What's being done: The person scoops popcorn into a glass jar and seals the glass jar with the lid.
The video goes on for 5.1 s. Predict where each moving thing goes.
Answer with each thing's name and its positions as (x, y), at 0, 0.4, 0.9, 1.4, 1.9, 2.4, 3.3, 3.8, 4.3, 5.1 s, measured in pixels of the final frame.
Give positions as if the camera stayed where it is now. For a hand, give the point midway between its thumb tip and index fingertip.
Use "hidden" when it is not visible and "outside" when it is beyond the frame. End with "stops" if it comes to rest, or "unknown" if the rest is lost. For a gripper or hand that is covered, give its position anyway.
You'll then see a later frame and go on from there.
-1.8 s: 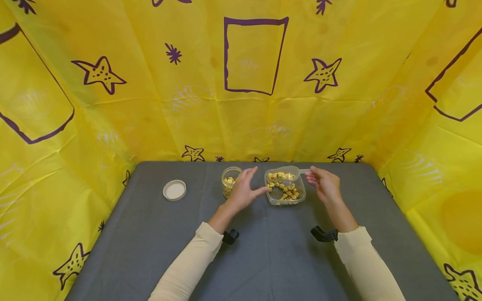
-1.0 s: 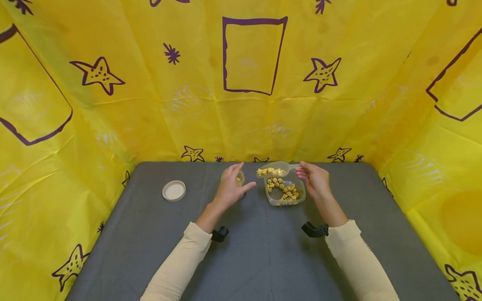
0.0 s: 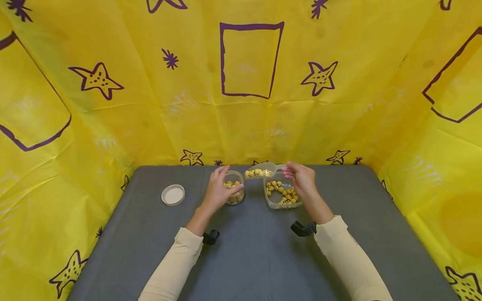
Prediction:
translucent plastic scoop: (264, 171) (259, 171) (257, 171) (256, 169) (253, 169) (251, 167) (246, 169) (247, 166) (251, 166) (258, 167)
left hand: (234, 176) (228, 176) (227, 180) stops
right hand: (285, 163) (279, 162) (276, 161) (272, 158) (268, 157) (264, 154) (257, 155) (260, 152) (265, 151) (274, 153)

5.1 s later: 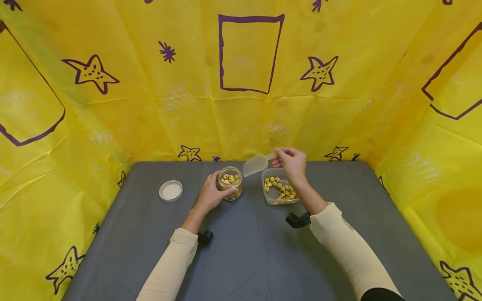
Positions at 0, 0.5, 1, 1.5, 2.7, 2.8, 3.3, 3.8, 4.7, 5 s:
translucent plastic scoop: (257, 163) (270, 168) (282, 173) (287, 181) (284, 188) stops
right hand: (273, 150) (288, 155) (300, 163) (305, 172) (303, 183) (304, 184) (312, 180) (305, 168) (261, 167) (248, 172)

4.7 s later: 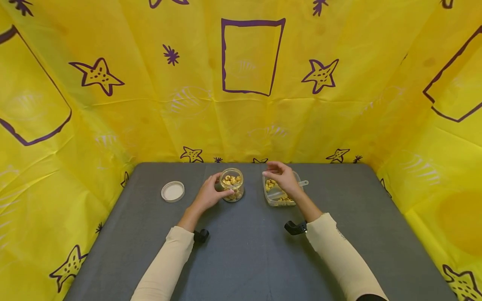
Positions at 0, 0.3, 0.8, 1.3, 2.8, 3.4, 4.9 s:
round white jar lid: (172, 191) (172, 191) (172, 191) (172, 191) (172, 191) (174, 190) (184, 186)
left hand: (225, 183) (224, 183) (225, 182) (223, 183) (192, 181) (168, 185) (178, 188)
right hand: (263, 168) (250, 173) (235, 180) (230, 181) stops

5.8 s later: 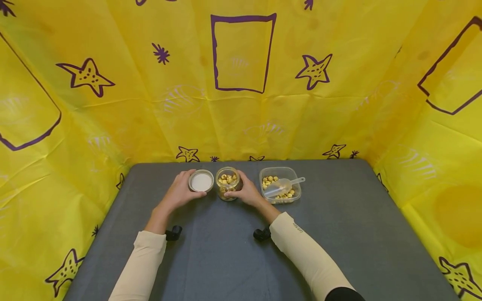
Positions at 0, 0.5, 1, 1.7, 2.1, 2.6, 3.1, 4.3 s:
round white jar lid: (201, 181) (202, 180) (202, 177) (201, 176) (203, 177) (205, 173) (217, 169) (229, 173)
left hand: (197, 182) (198, 181) (198, 178) (196, 177) (199, 177) (204, 172) (218, 168) (231, 175)

